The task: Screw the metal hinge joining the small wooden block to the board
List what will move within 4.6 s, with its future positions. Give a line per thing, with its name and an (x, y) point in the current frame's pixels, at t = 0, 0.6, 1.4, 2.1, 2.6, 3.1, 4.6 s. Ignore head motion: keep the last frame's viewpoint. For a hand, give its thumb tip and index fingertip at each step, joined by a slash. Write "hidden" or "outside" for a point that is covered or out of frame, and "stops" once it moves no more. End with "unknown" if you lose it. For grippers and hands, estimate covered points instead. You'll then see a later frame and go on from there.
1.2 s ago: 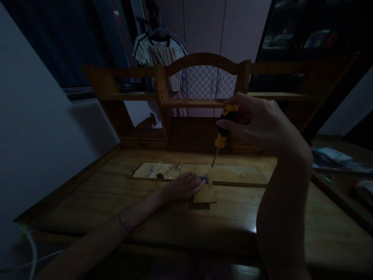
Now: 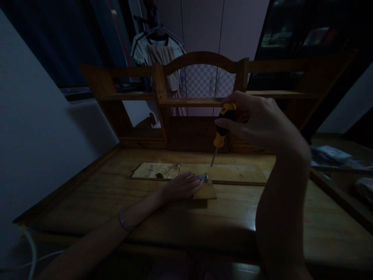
left hand: (196, 186)/(204, 184) (196, 184)/(203, 180) (197, 186)/(204, 177) (192, 183)/(194, 160) (193, 183)/(194, 161) (193, 185)/(198, 167) (192, 181)/(193, 181)

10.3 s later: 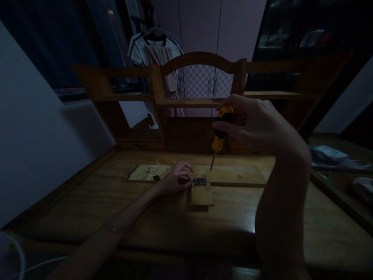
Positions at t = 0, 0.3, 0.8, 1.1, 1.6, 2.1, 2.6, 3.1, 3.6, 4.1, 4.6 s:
yellow and black screwdriver: (219, 138) (218, 138) (219, 138) (218, 138) (219, 138) (219, 138) (219, 138) (204, 126) (193, 126) (191, 139) (191, 157)
left hand: (190, 183)/(191, 183) (189, 183)/(191, 182) (190, 183)/(192, 183) (190, 183)/(192, 183) (190, 182)/(191, 183) (190, 183)/(191, 183) (190, 176)/(190, 176) (183, 165)/(187, 166) (184, 167)/(187, 165) (179, 161)/(182, 163) (174, 157)/(176, 156)
right hand: (219, 125)/(217, 112) (218, 126)/(218, 112) (218, 126)/(218, 112) (217, 126)/(218, 113) (218, 126)/(218, 113) (218, 125)/(218, 113) (217, 126)/(217, 113) (205, 123)/(212, 122) (200, 119)/(208, 121) (202, 138)/(201, 136) (198, 162)/(197, 157)

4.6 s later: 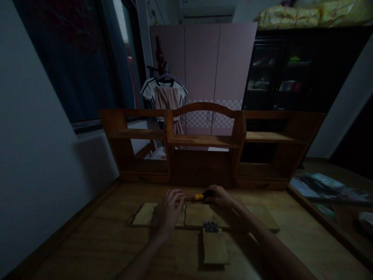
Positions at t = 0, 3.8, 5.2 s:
long wooden board: (202, 215) (202, 215) (214, 222)
left hand: (183, 197)/(185, 195) (195, 221)/(192, 224) (212, 236)/(213, 208)

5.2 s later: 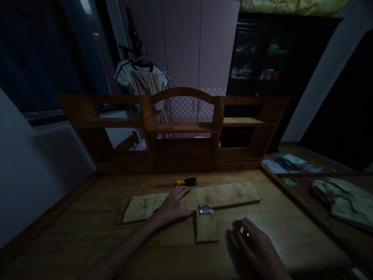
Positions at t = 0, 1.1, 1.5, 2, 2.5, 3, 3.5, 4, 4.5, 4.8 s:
small hinged wooden block: (206, 227) (210, 223) (207, 204) (208, 197) (210, 219) (206, 197) (210, 214) (211, 221) (217, 228) (217, 228)
right hand: (236, 232)/(234, 232) (223, 235)/(213, 230) (216, 198)/(214, 198) (213, 191)/(213, 191) (226, 234)/(217, 226) (211, 187)/(210, 185) (223, 216)/(217, 211) (229, 227)/(219, 218) (189, 185)/(190, 180) (190, 185)/(190, 182)

